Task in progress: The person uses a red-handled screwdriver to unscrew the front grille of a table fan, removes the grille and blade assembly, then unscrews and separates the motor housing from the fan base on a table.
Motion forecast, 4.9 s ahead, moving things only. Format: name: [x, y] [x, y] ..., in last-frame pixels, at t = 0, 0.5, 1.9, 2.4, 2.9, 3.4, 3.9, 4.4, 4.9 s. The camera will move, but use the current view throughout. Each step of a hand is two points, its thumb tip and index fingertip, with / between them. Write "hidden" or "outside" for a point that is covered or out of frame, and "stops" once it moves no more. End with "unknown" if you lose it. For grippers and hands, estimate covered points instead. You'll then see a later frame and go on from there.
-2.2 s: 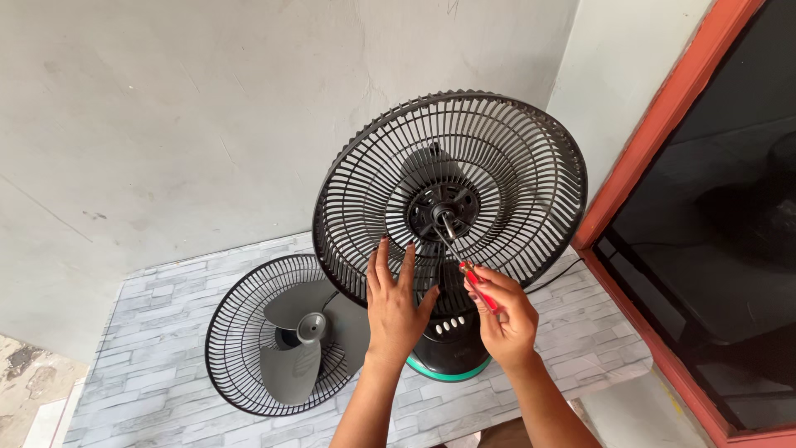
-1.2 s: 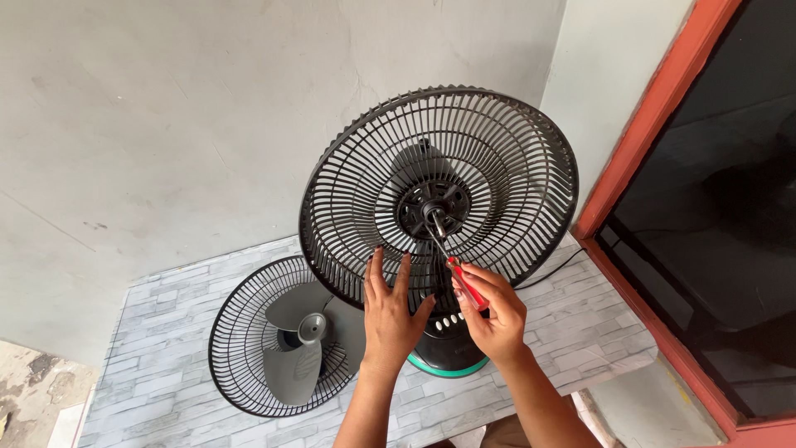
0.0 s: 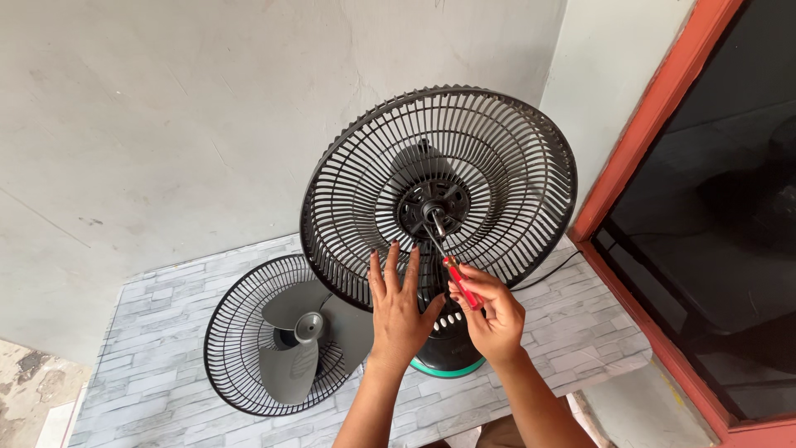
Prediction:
red-handled screwdriver: [449, 264] [452, 264] [482, 266] [473, 260] [482, 258] [473, 263] [477, 261] [471, 257] [473, 251]
left hand: [442, 298]/[414, 249] [444, 300]/[416, 250] [438, 271]/[414, 234] [442, 238]/[422, 210] [436, 239]/[421, 214] [436, 292]/[415, 230] [444, 299]/[424, 238] stops
right hand: [458, 295]/[465, 280] [460, 289]/[463, 275] [490, 294]/[506, 284] [482, 289]/[496, 277] [497, 284]/[505, 268] [485, 293]/[491, 279] [487, 292]/[494, 274] [479, 289]/[492, 274] [479, 279]/[497, 265]

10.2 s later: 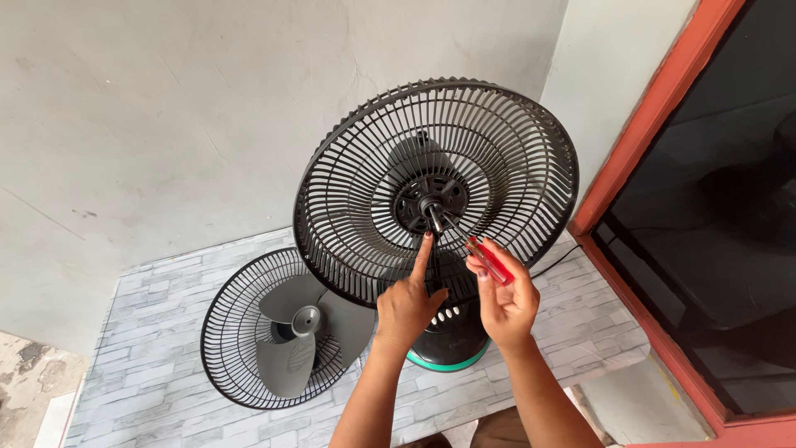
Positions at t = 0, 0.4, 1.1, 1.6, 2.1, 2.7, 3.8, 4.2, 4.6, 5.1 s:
red-handled screwdriver: [475, 245] [473, 248] [472, 248] [478, 251] [507, 254] [572, 251] [563, 228] [565, 230] [560, 230] [559, 210]
left hand: [443, 296]/[423, 235] [444, 297]/[423, 236] [444, 298]/[424, 236] [444, 298]/[423, 236] [442, 299]/[417, 244] [380, 281]/[310, 273] [340, 258]/[341, 250] [341, 262]/[341, 256] [340, 265]/[341, 255] [349, 271]/[350, 268]
right hand: [479, 271]/[493, 244] [473, 274]/[497, 260] [474, 273]/[499, 262] [484, 274]/[500, 261] [528, 273]/[543, 262] [559, 245]/[575, 230] [545, 216]/[553, 203] [545, 218]/[549, 207] [542, 218]/[546, 211] [541, 199]/[546, 186]

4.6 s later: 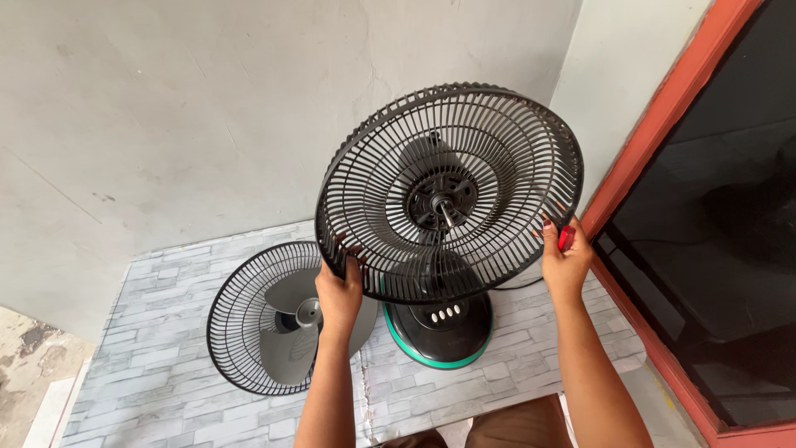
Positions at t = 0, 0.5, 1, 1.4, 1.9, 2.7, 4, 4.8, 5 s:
red-handled screwdriver: [565, 235] [565, 216] [564, 227] [558, 235] [563, 227] [561, 230] [562, 241] [563, 226] [562, 235]
left hand: [348, 257]/[350, 248] [356, 264]/[358, 262] [357, 262]/[357, 261] [349, 258]/[352, 253] [354, 263]/[358, 264] [353, 266]/[354, 270] [351, 256]/[353, 252] [356, 262]/[360, 266] [354, 257]/[359, 258]
right hand: [548, 223]/[551, 216] [548, 204]/[553, 192] [552, 218]/[563, 209] [547, 224]/[558, 218] [551, 215]/[562, 201] [549, 218]/[559, 207] [550, 227]/[558, 223] [552, 215]/[564, 205] [551, 224]/[562, 216]

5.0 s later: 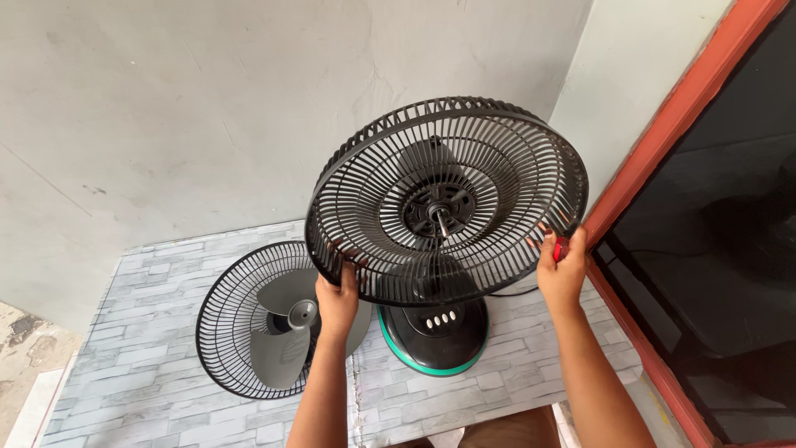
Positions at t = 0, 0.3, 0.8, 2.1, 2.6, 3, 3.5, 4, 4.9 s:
red-handled screwdriver: [558, 245] [558, 252] [558, 235] [560, 236] [569, 245] [578, 267] [563, 293] [410, 302] [386, 305]
black rear fan grille: [440, 207] [441, 205] [439, 206] [439, 202] [437, 207] [433, 228] [390, 241] [264, 282] [279, 316]
left hand: [347, 262]/[352, 263] [344, 259]/[348, 249] [349, 269]/[354, 265] [348, 262]/[352, 254] [345, 267]/[340, 243] [340, 290]/[337, 266] [290, 301]/[272, 279] [174, 364]/[174, 353] [246, 356]/[219, 352]
right hand: [548, 233]/[560, 225] [549, 236]/[559, 227] [548, 223]/[562, 210] [548, 226]/[559, 216] [557, 236]/[568, 222] [563, 257]/[572, 241] [540, 270]/[556, 249] [387, 294]/[401, 271] [369, 307]/[370, 291]

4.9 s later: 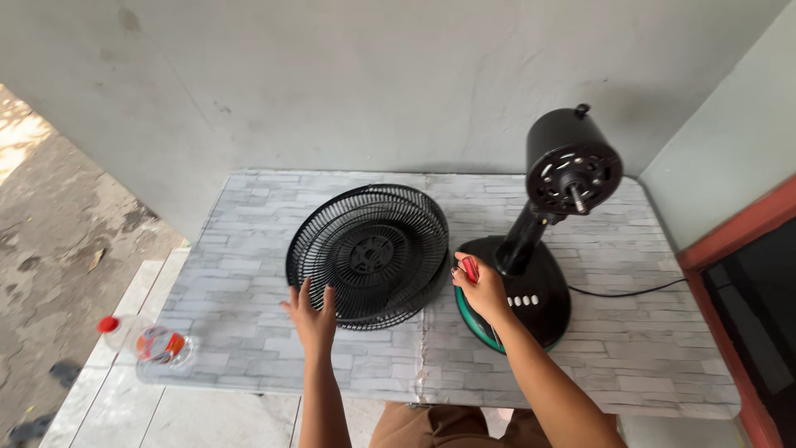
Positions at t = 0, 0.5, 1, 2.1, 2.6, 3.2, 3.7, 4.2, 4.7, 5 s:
red-handled screwdriver: [470, 271] [559, 264] [579, 239] [551, 233] [582, 260] [642, 272] [641, 246] [645, 242] [634, 256] [664, 269]
black fan body with motor and green-trimmed base: [529, 231] [529, 231] [529, 231] [528, 234] [548, 254] [568, 254] stops
left hand: [331, 287]/[308, 278] [413, 272]/[405, 260] [476, 253]/[472, 232] [475, 262]/[463, 240] [508, 261]/[490, 227] [559, 203]/[522, 137] [556, 214]/[530, 156] [563, 233]/[532, 168] [554, 238]/[536, 170] [555, 233]/[536, 168]
right hand: [454, 269]/[456, 254] [537, 253]/[535, 250] [544, 235]/[597, 200] [518, 229]/[535, 217] [549, 264]/[549, 242] [621, 260]/[662, 217] [609, 230]/[638, 188] [612, 222]/[635, 196] [616, 227]/[629, 211] [658, 246]/[649, 226]

